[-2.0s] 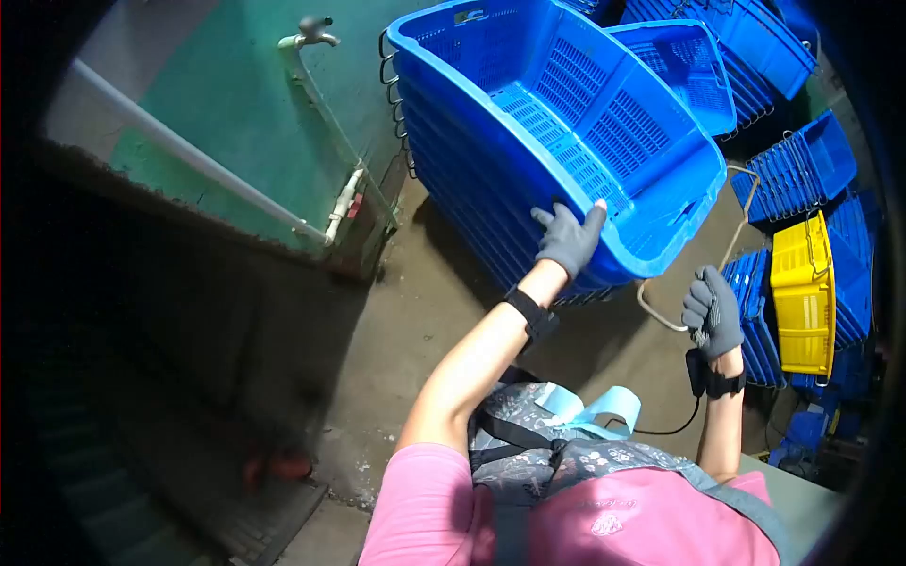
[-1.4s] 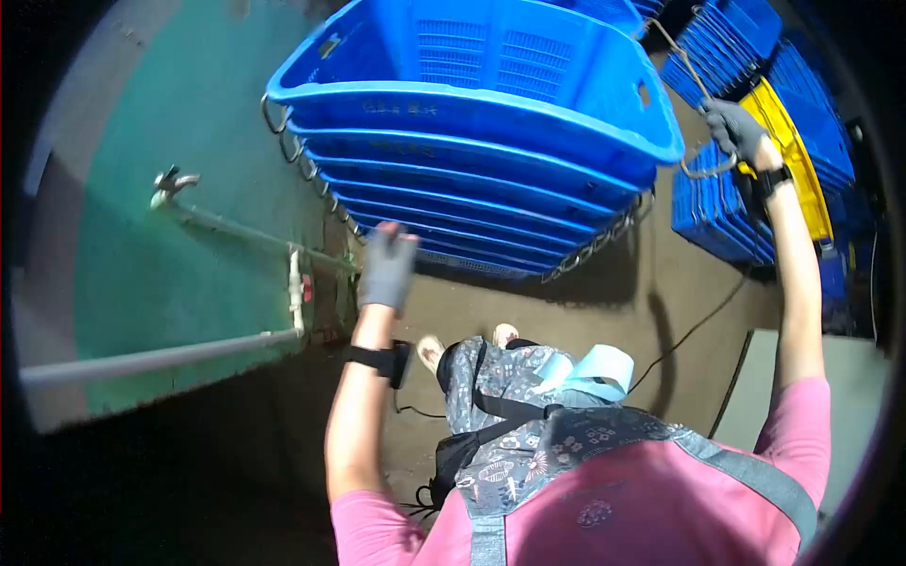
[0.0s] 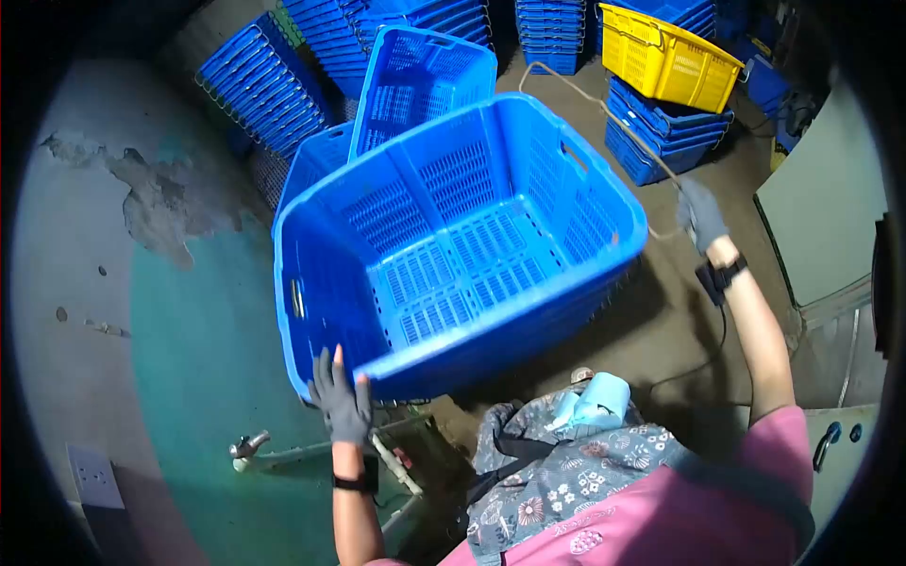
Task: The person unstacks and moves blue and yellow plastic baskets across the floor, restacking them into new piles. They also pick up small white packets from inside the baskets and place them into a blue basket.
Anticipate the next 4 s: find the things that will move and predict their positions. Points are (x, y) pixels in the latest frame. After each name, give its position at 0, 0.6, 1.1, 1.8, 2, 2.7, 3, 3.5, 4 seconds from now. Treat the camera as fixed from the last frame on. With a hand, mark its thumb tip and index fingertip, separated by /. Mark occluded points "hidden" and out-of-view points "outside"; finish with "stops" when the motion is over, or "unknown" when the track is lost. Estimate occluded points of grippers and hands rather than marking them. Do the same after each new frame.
blue plastic basket with wire handles: (456, 252) (462, 265) (461, 256) (448, 241) (436, 260) (473, 372) (467, 337) (366, 268) (366, 268)
left hand: (364, 376)/(337, 351) (313, 349)/(303, 357) (279, 372)/(276, 372) (247, 407)/(238, 394) (255, 363)/(245, 350) (390, 348)/(387, 344) (370, 313)/(365, 311) (307, 351)/(305, 338) (236, 487)/(235, 488)
right hand: (686, 182)/(678, 187) (648, 180)/(655, 195) (689, 172)/(679, 176) (721, 280)/(713, 288) (676, 336)/(668, 344) (590, 451)/(588, 455) (542, 400)/(547, 397) (438, 379)/(449, 375) (291, 422)/(302, 418)

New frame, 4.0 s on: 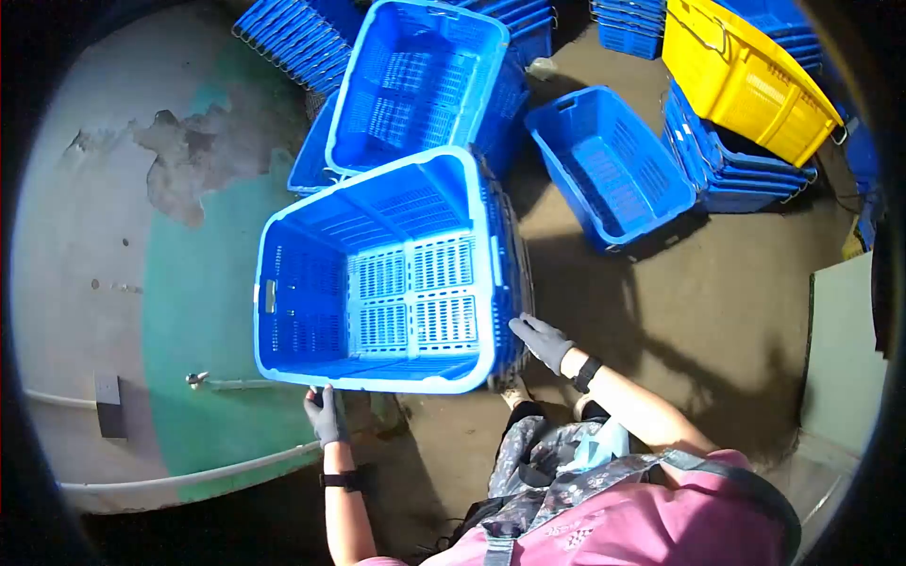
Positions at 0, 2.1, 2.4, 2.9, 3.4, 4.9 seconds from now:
blue plastic basket with wire handles: (379, 276) (661, 283) (646, 333) (594, 222) (461, 224) (461, 224)
blue plastic basket with wire handles: hidden (354, 280) (354, 280) (354, 280) (354, 280) (293, 267)
left hand: (326, 387)/(318, 386) (570, 257)/(566, 255) (582, 260)/(579, 267) (498, 110)/(497, 128) (373, 231)/(372, 227) (205, 317)/(213, 313)
right hand: (520, 322)/(522, 319) (826, 456)/(834, 439) (822, 375)/(820, 372) (805, 275)/(802, 286) (593, 289)/(587, 293) (360, 185)/(356, 203)

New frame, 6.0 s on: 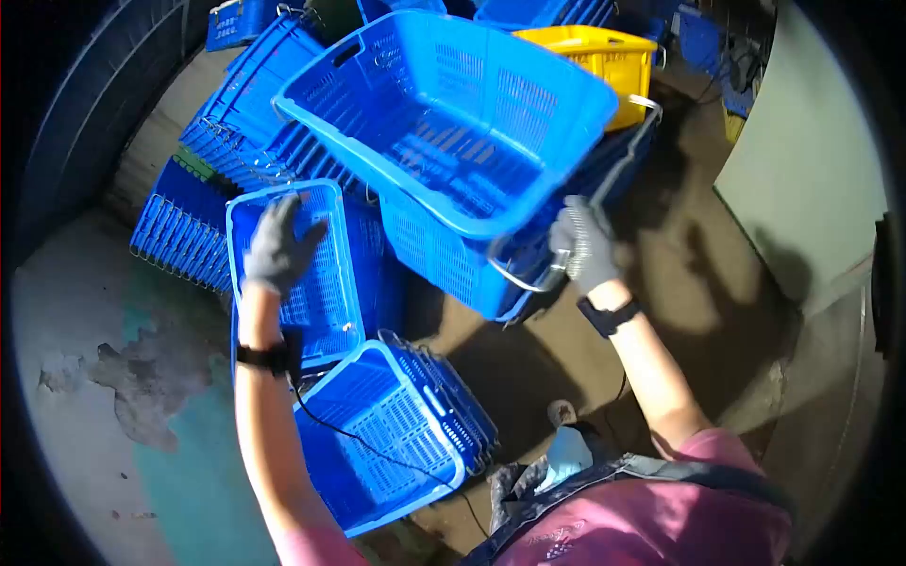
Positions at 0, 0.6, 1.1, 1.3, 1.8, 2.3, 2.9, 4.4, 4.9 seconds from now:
blue plastic basket with wire handles: (453, 125) (479, 177) stops
blue plastic basket with wire handles: (375, 439) (375, 439) (375, 439) (375, 439) (402, 429) (398, 424) (374, 468) (217, 412) (180, 335)
left hand: (312, 235)/(289, 209) (380, 509)/(371, 503) (392, 519)/(379, 514) (413, 531)/(402, 529) (513, 538)/(511, 538) (548, 542)/(547, 541) (484, 557)/(481, 560) (251, 527)/(251, 524) (219, 418)/(218, 416)
right hand: (564, 206)/(567, 225) (502, 135)/(504, 138) (490, 252)/(498, 253) (425, 448)/(412, 432) (461, 468)/(439, 462) (463, 449)/(440, 441) (436, 452)/(429, 432) (176, 436)/(171, 401) (224, 473)/(213, 445)

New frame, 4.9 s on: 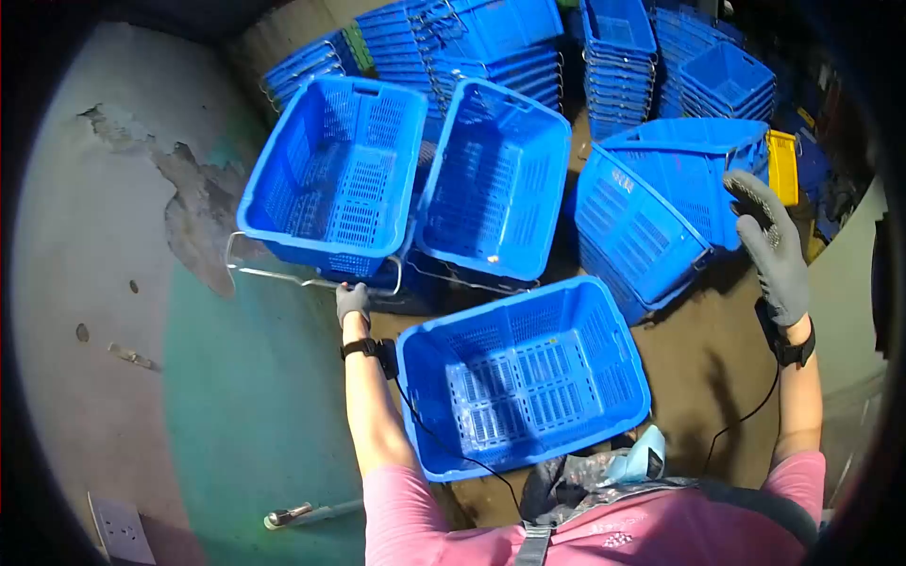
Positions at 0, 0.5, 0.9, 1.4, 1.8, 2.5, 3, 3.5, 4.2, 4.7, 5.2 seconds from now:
blue plastic basket with wire handles: (337, 173) (359, 187) stops
blue plastic basket with wire handles: (521, 379) (528, 372) (534, 390) (541, 417) (556, 399) (605, 409) (612, 410) (683, 383) (708, 384) stops
blue plastic basket with wire handles: hidden hidden hidden hidden hidden hidden hidden (532, 342) (532, 342) (532, 342) (506, 345)
left hand: (362, 284)/(352, 285) (431, 461)/(410, 470) (444, 459)/(419, 471) (406, 423)/(404, 421) (426, 391)/(424, 399) (450, 454)/(447, 449) (463, 503)/(444, 487) (691, 354)/(689, 351) (682, 433)/(680, 432) (494, 445)/(495, 452) (398, 408)/(410, 411)
right hand: (745, 220)/(736, 180) (663, 391)/(668, 397) (633, 404)/(632, 401) (635, 388)/(638, 385) (661, 345)/(661, 335) (734, 432)/(728, 419) (749, 421)/(754, 408) (802, 424)/(805, 422) (757, 422)/(759, 422) (661, 399)/(655, 398) (604, 384)/(605, 385)

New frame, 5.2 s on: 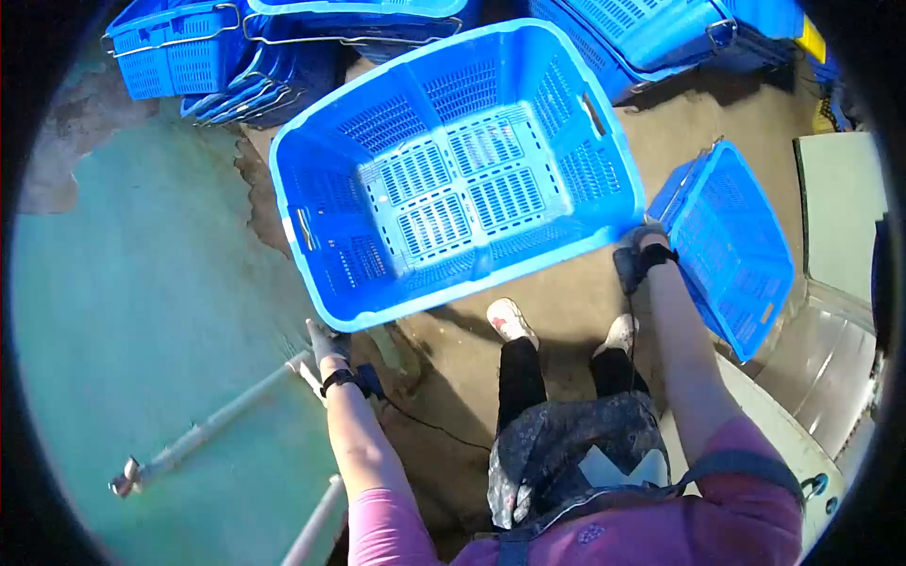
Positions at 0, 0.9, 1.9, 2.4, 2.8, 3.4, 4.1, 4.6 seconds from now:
blue plastic basket with wire handles: (456, 173) (457, 157) (456, 59) (453, 157) (433, 190) (445, 198) (647, 226) (734, 250)
left hand: (311, 320)/(330, 316) (279, 304)/(286, 314) (164, 251)/(167, 255) (95, 240)/(108, 243) (103, 267)/(109, 256) unknown
right hand: (621, 226)/(619, 224) (631, 243)/(631, 246) (780, 110)/(772, 104) outside (771, 24)/(757, 14) (757, 117)/(759, 113) (783, 290)/(783, 285) (756, 385)/(753, 376)

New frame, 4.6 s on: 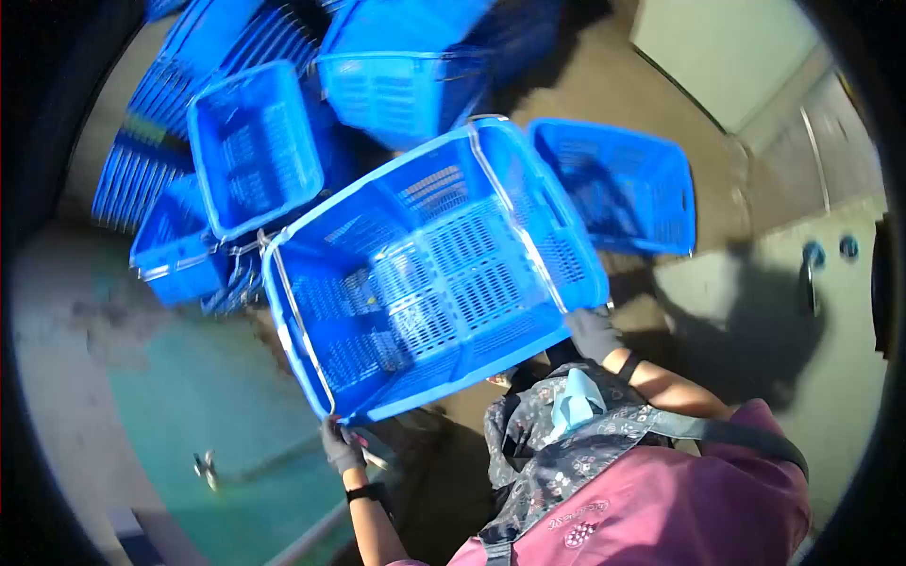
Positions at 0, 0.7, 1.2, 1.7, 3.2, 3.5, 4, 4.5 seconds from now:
blue plastic basket with wire handles: (432, 272) (544, 265) (444, 280) (407, 289) (421, 293) (442, 285) (458, 271) (403, 289)
left hand: (344, 426)/(341, 417) (550, 282)/(548, 276) (381, 429)/(370, 412) (351, 432)/(339, 417) (359, 426)/(348, 412) (363, 416)/(355, 402) (561, 376)/(540, 348) (374, 391)/(360, 386)
right hand: (567, 327)/(573, 322) (575, 413)/(557, 408) (557, 331)/(547, 311) (511, 356)/(500, 339) (512, 378)/(503, 371) (545, 338)/(540, 328) (545, 316)/(537, 310) (540, 326)/(536, 325)

